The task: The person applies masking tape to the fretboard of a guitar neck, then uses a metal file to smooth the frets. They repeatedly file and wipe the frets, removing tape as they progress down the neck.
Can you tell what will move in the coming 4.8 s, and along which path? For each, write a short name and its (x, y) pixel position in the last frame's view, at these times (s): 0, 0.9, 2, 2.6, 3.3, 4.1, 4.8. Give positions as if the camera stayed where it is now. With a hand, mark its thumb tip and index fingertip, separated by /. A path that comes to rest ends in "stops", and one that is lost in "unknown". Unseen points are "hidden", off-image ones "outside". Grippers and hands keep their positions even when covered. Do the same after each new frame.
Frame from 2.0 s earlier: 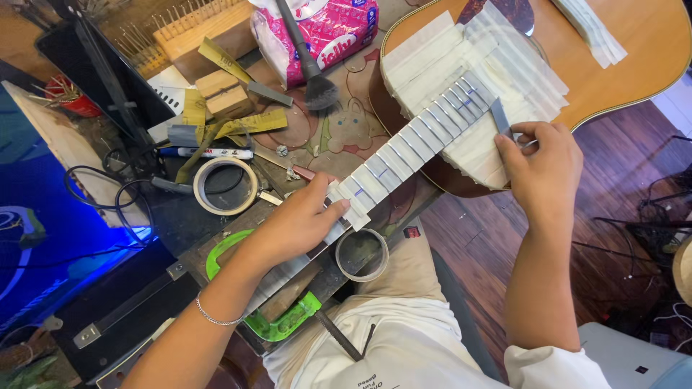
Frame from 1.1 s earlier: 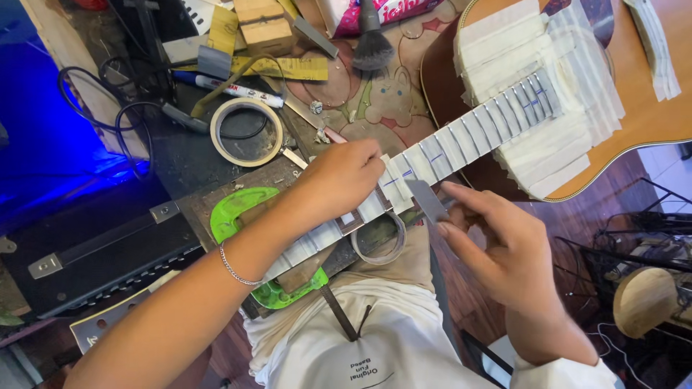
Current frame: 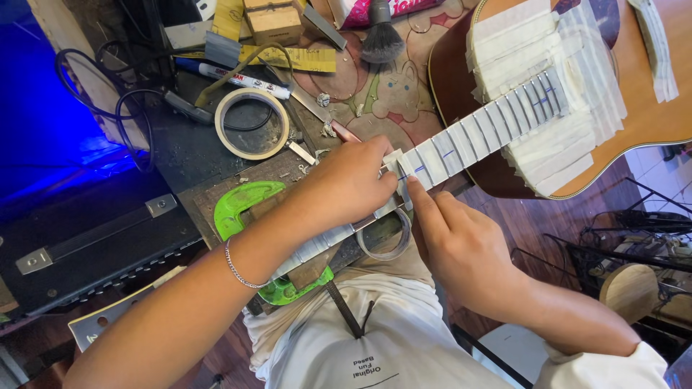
flat metal cutter blade: (407, 179) (428, 219) (408, 191) (437, 220) (436, 216) (434, 211) (469, 206)
left hand: (390, 176)/(386, 161) (389, 176)/(387, 161) (389, 176)/(386, 159) (409, 196)/(388, 155) (410, 203)/(386, 171) (407, 203)/(405, 152) (419, 196)/(439, 182)
right hand: (419, 216)/(413, 181) (458, 269)/(433, 224) (437, 229)/(415, 186) (442, 257)/(439, 225) (448, 271)/(425, 237) (444, 250)/(436, 218) (478, 245)/(471, 212)

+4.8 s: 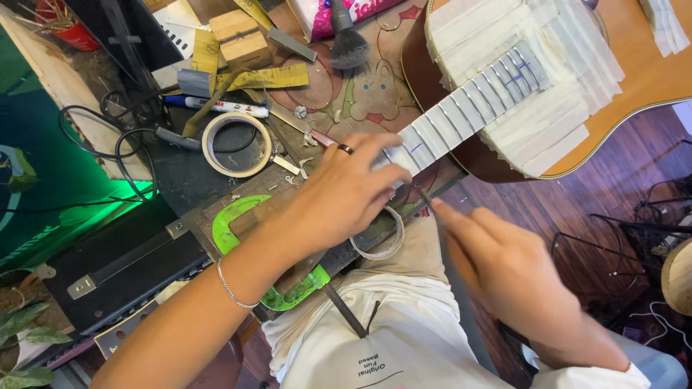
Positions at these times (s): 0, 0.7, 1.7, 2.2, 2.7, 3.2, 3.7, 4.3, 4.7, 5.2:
flat metal cutter blade: (426, 199) (541, 110) (551, 112) (533, 110) (410, 182) (383, 193) (371, 193) (372, 189) stops
narrow strip of masking tape: hidden hidden (353, 139) (385, 140) (374, 129) (369, 128) (371, 129) (363, 138) stops
left hand: (386, 194)/(402, 178) (392, 177)/(394, 179) (330, 102)/(344, 109) (379, 151)/(401, 126) (360, 148)/(379, 107) (351, 153)/(364, 101) (353, 158)/(369, 103) (351, 163)/(364, 99) (356, 166)/(367, 104) (354, 173)/(363, 105)
right hand: (449, 236)/(436, 203) (540, 122)/(548, 99) (473, 149)/(482, 124) (527, 121)/(539, 111) (414, 184)/(419, 144) (372, 216)/(370, 165) (377, 219)/(370, 184) (379, 211)/(371, 187) stops

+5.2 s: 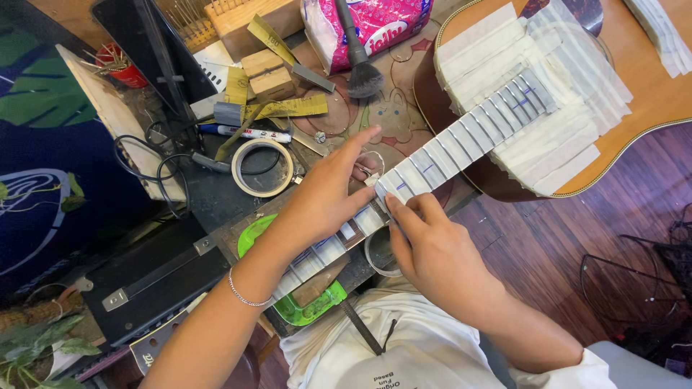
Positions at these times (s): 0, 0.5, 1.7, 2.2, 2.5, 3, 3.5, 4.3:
narrow strip of masking tape: (378, 160) (379, 161) (381, 163) (382, 160) (375, 177) (374, 173) (374, 170) hidden
left hand: (370, 192)/(377, 129) (373, 191)/(378, 134) (373, 194)/(380, 137) (379, 196)/(380, 136) (378, 207)/(381, 136) (379, 183)/(382, 141) (373, 176)/(385, 158) (381, 175)/(386, 160)
right hand: (397, 227)/(390, 205) (413, 232)/(394, 192) (416, 240)/(394, 198) (424, 238)/(399, 195) (420, 241)/(393, 199) (431, 217)/(407, 175) (412, 228)/(398, 199) (417, 221)/(406, 190)

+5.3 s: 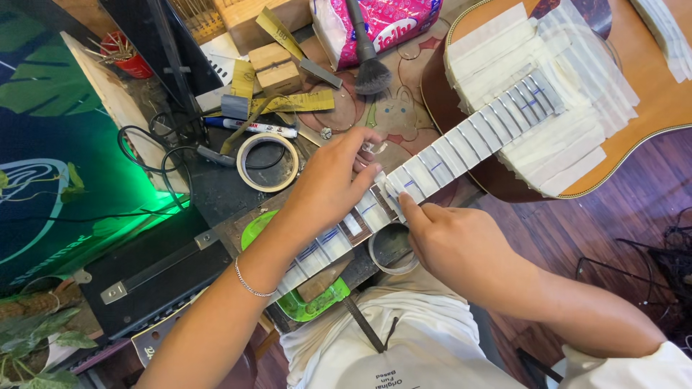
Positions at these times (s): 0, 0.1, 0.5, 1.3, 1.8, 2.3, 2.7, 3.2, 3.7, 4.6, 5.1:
flat metal cutter blade: (396, 198) (396, 198) (390, 193) (399, 195) (397, 198) (396, 192) (404, 193) (413, 188) (425, 178) (503, 130) (575, 132)
narrow strip of masking tape: (376, 149) (377, 149) (379, 156) (384, 161) (381, 159) (385, 159) (381, 155) (399, 156) (391, 161) (368, 135) (380, 155)
left hand: (373, 169)/(378, 143) (374, 168)/(378, 143) (375, 181)/(380, 148) (381, 189)/(386, 152) (378, 178)/(386, 152) (382, 190)/(389, 153) (376, 177)/(385, 147) (384, 184)/(402, 148) (383, 178)/(391, 154) (360, 145)/(365, 133) (370, 151)/(369, 162)
right hand: (419, 226)/(407, 200) (418, 227)/(406, 200) (412, 228)/(400, 196) (421, 235)/(411, 201) (412, 229)/(407, 202) (418, 230)/(410, 200) (425, 224)/(415, 195) (435, 220)/(427, 193) (440, 204)/(433, 183) (504, 157)/(504, 131) (576, 137)/(598, 104)

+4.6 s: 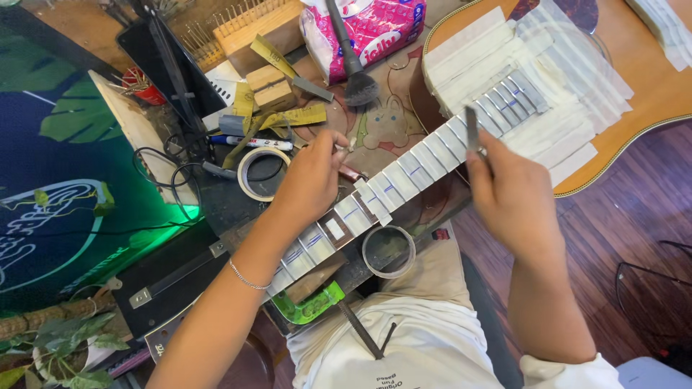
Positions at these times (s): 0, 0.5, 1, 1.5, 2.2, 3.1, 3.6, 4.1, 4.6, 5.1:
flat metal cutter blade: (472, 135) (554, 131) (554, 128) (541, 140) (543, 146) stops
narrow strip of masking tape: (347, 146) (359, 164) (353, 176) (349, 177) (351, 179) hidden hidden hidden hidden hidden
left hand: (340, 156)/(344, 144) (349, 161)/(349, 171) (359, 194)/(347, 179) (357, 193)/(344, 179) (360, 193)/(353, 181) (347, 160)/(348, 168) (347, 164)/(350, 157) (348, 163)/(359, 162) (354, 163)/(366, 155) (402, 157)/(405, 145)
right hand: (473, 161)/(475, 135) (553, 137)/(576, 103) (540, 144)/(571, 114) (533, 151)/(560, 123) (395, 223)/(390, 223) (387, 216)/(393, 224) (405, 213)/(404, 219) (439, 200)/(434, 190) (442, 204)/(428, 188) (441, 206)/(426, 191)

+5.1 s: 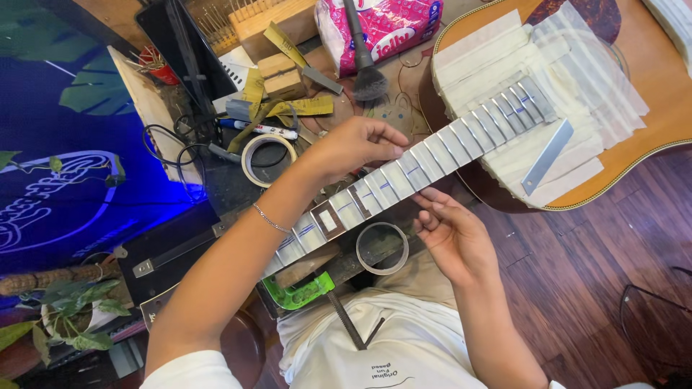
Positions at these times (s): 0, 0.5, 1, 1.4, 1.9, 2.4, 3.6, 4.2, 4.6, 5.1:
left hand: (401, 155)/(406, 144) (406, 159)/(411, 141) (407, 158)/(410, 137) (408, 151)/(415, 139) (404, 150)/(408, 137) (404, 148)/(398, 141) (402, 151)/(401, 127) (402, 146)/(400, 131) (405, 146)/(397, 131) (401, 154)/(404, 135)
right hand: (436, 207)/(423, 191) (440, 207)/(429, 189) (443, 208)/(430, 188) (444, 207)/(429, 188) (444, 208)/(429, 188) (447, 208)/(431, 188) (450, 202)/(439, 184) (451, 202)/(439, 183) (456, 201)/(463, 172) (435, 204)/(430, 189)

